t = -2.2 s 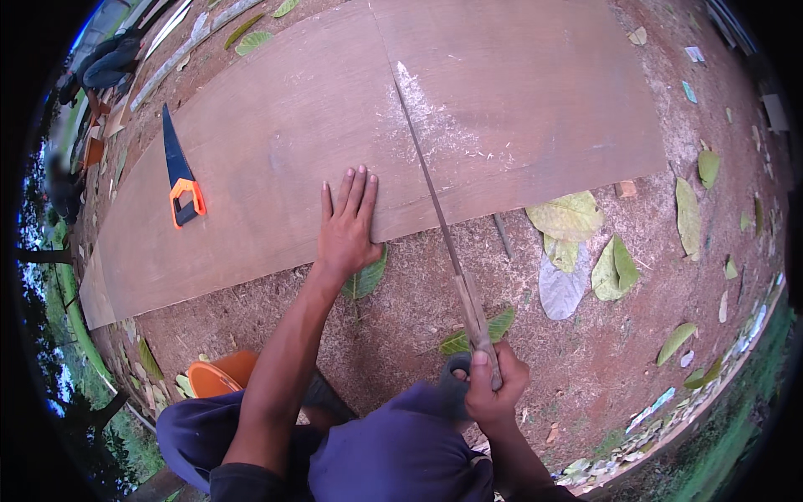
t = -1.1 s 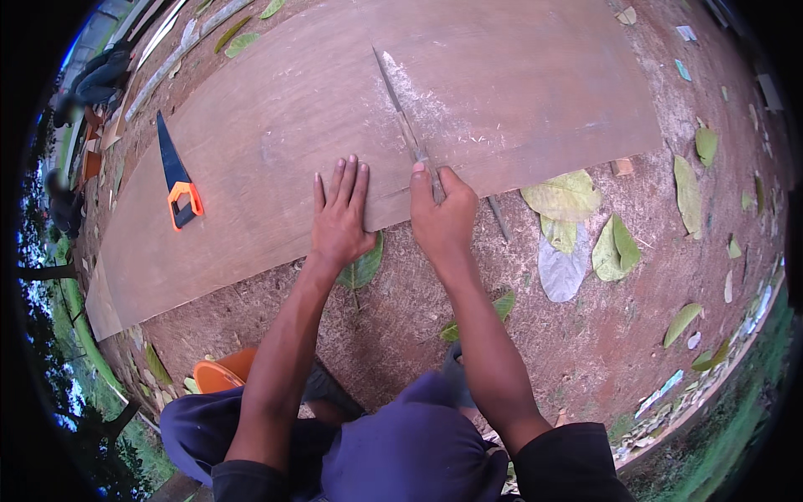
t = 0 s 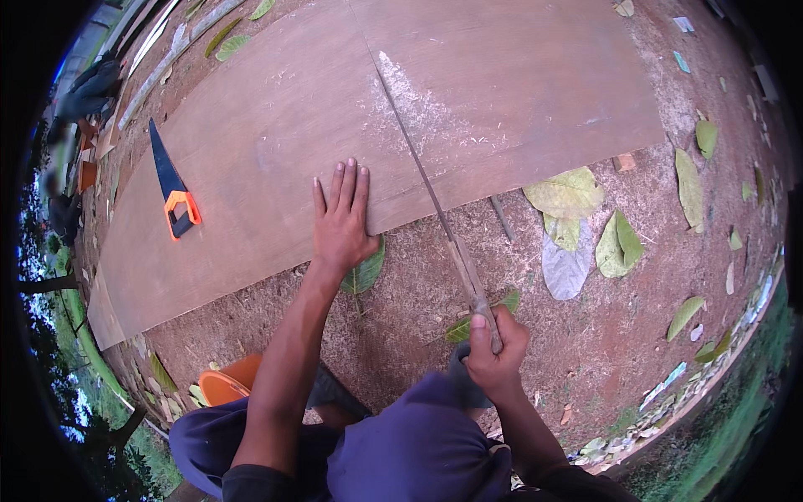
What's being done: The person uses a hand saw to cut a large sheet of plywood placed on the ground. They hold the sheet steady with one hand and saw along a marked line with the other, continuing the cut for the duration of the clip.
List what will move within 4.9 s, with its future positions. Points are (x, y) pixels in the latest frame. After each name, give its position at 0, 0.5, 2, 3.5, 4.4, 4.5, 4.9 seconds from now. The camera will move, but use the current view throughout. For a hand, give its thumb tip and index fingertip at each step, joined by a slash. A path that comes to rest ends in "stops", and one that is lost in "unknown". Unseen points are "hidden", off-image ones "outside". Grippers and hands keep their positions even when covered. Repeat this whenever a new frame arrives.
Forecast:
hand saw with wooden handle: (443, 221) (424, 193) (409, 139) (452, 252) (451, 256) (437, 224) (444, 249)
right hand: (466, 297)/(469, 315) (447, 267)/(451, 283) (424, 201)/(428, 222) (470, 342)/(472, 342) (472, 341)/(472, 345) (461, 307)/(463, 314) (469, 346)/(471, 348)

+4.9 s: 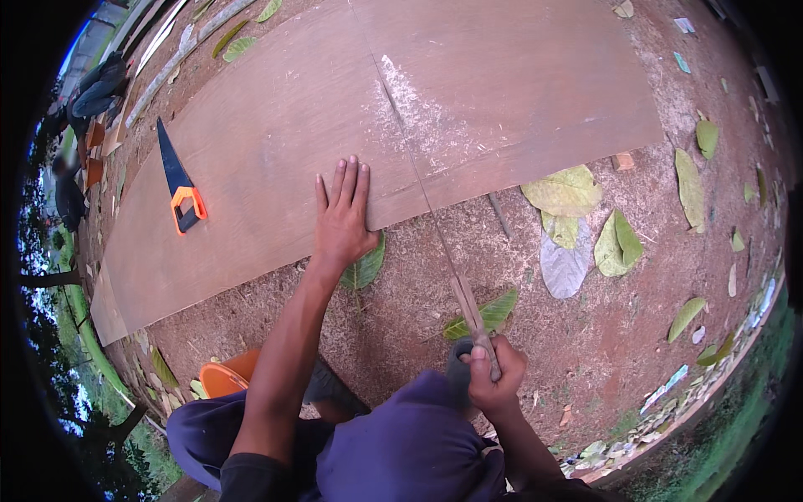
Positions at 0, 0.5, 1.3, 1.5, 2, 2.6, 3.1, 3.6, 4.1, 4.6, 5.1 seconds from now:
hand saw with wooden handle: (443, 243) (431, 204) (466, 260) (472, 256) (528, 213) (466, 267) (424, 207) (434, 227) (449, 248) (452, 258) (437, 237)
left hand: (369, 226)/(362, 166) (401, 239)/(378, 188) (382, 208)/(390, 210) (385, 208)/(393, 208) (427, 208)/(424, 208) (400, 199)/(401, 198) (384, 202)/(385, 202) stops
right hand: (466, 341)/(467, 342) (465, 294)/(467, 306) (506, 375)/(504, 382) (528, 373)/(519, 384) (676, 335)/(633, 363) (495, 376)/(488, 388) (450, 298)/(451, 309) (462, 312)/(463, 328) (466, 329)/(470, 343) (472, 335)/(472, 349) (465, 319)/(464, 332)

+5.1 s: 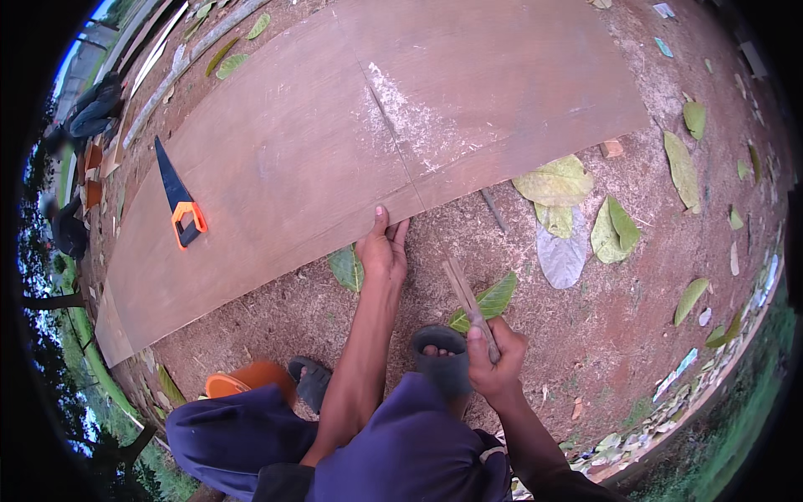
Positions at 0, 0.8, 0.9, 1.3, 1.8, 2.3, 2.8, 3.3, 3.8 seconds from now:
hand saw with wooden handle: (433, 232) (450, 250) (431, 220) (457, 248) (462, 259) (451, 245) (429, 217) (405, 171) (404, 148)
right hand: (467, 310)/(467, 325) (477, 332)/(477, 347) (461, 288)/(463, 306) (492, 338)/(491, 353) (484, 348)/(485, 355) (484, 330)/(485, 347) (455, 291)/(459, 308) (437, 246)/(442, 267) (434, 228)/(439, 249)

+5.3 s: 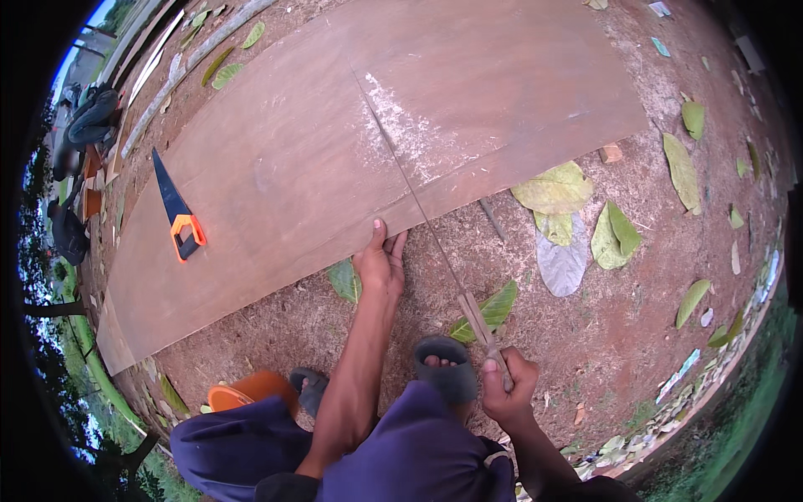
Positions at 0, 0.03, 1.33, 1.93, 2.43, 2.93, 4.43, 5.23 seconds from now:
hand saw with wooden handle: (447, 262) (441, 252) (454, 272) (414, 182) (403, 162) (413, 200) (458, 272) (441, 248)
right hand: (477, 350)/(475, 351) (470, 333)/(471, 341) (487, 354)/(490, 365) (450, 271)/(455, 294) (436, 247)/(442, 267) (452, 288)/(453, 292) (493, 358)/(496, 369) (468, 332)/(469, 334)

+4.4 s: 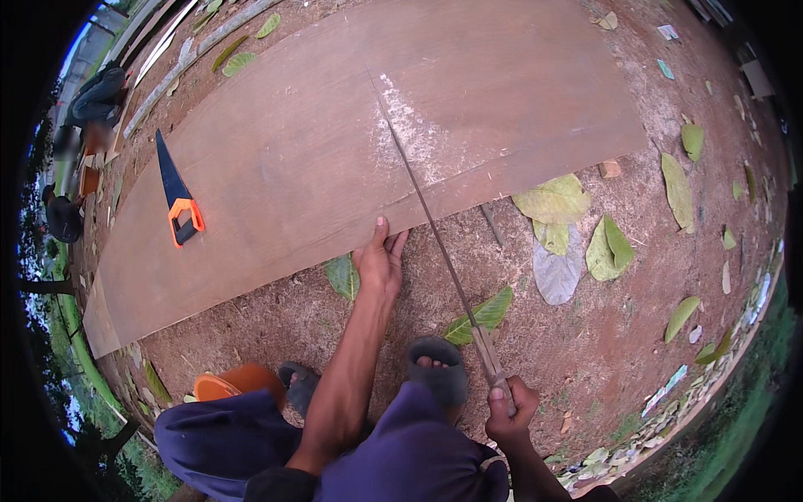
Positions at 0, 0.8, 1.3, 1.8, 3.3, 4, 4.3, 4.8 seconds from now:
hand saw with wooden handle: (455, 282) (440, 258) (455, 289) (452, 278) (411, 189) (447, 274) (439, 256) (457, 291)
right hand: (486, 369)/(487, 380) (462, 342)/(463, 344) (485, 380)/(487, 390) (481, 365)/(479, 369) (439, 277)/(442, 292) (477, 362)/(477, 369) (462, 342)/(463, 348) (482, 365)/(482, 378)

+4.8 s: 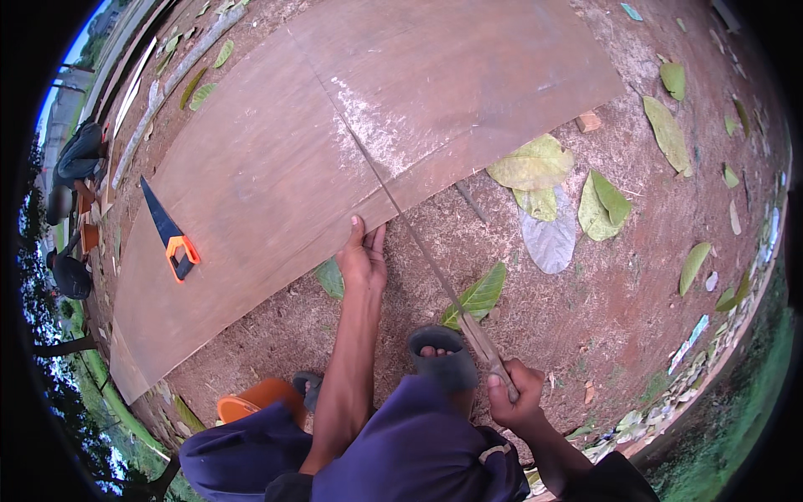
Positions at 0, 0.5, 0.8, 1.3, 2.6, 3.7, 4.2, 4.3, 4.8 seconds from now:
hand saw with wooden handle: (440, 276) (437, 275) (403, 228) (429, 261) (427, 258) (414, 238) (400, 206) (405, 206) (407, 210)
left hand: (354, 218)/(356, 216) (352, 213)/(355, 212) (355, 218)/(356, 217) (349, 218)/(352, 215) (354, 216)/(353, 215) (355, 216)/(356, 214) (362, 216)/(363, 213) (363, 217)/(365, 215) (341, 244)/(373, 241)
right hand: (477, 349)/(481, 362) (477, 353)/(480, 353) (446, 304)/(452, 314) (470, 340)/(476, 354) (468, 342)/(473, 351) (456, 317)/(462, 337) (442, 281)/(448, 295) (445, 280)/(450, 296) (449, 293)/(450, 303)

